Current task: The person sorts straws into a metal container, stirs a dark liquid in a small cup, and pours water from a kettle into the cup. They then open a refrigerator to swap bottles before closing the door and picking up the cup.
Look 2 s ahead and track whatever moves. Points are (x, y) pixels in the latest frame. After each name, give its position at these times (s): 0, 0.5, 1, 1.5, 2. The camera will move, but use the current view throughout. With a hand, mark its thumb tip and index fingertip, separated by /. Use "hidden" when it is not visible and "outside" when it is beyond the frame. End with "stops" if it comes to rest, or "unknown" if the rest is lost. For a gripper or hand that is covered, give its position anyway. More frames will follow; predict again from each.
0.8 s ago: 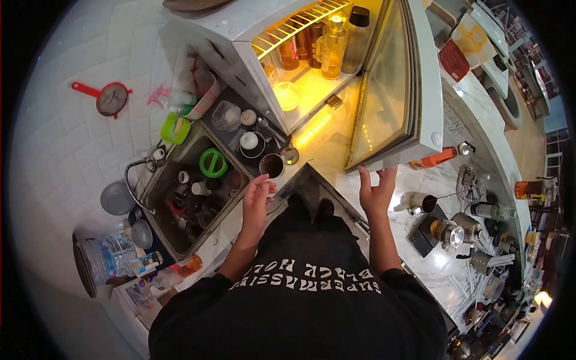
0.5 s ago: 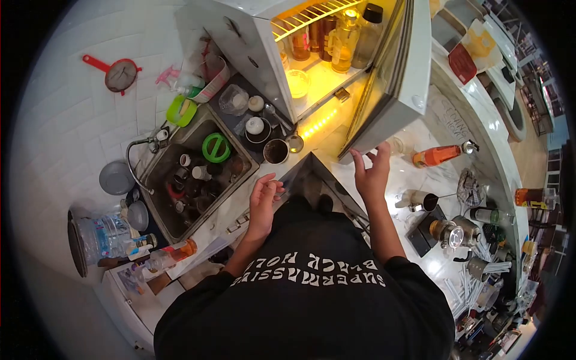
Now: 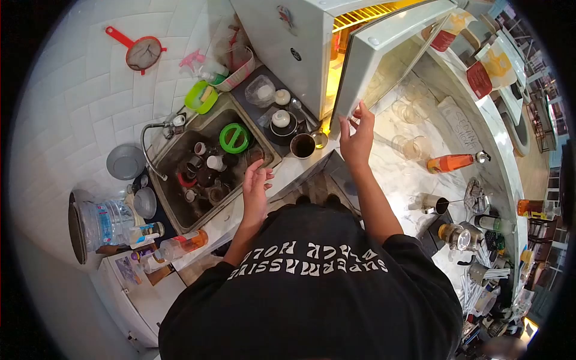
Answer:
glass-panel mini fridge door: (385, 63) (373, 66) (369, 84) stops
left hand: (262, 169)/(263, 161) (255, 169)/(259, 162) (268, 171)/(273, 166) (297, 169)/(283, 147) (322, 156)/(297, 133)
right hand: (341, 118)/(360, 100) (331, 108)/(346, 102) (330, 124)/(342, 118) (347, 176)/(349, 174) (367, 200)/(369, 198)

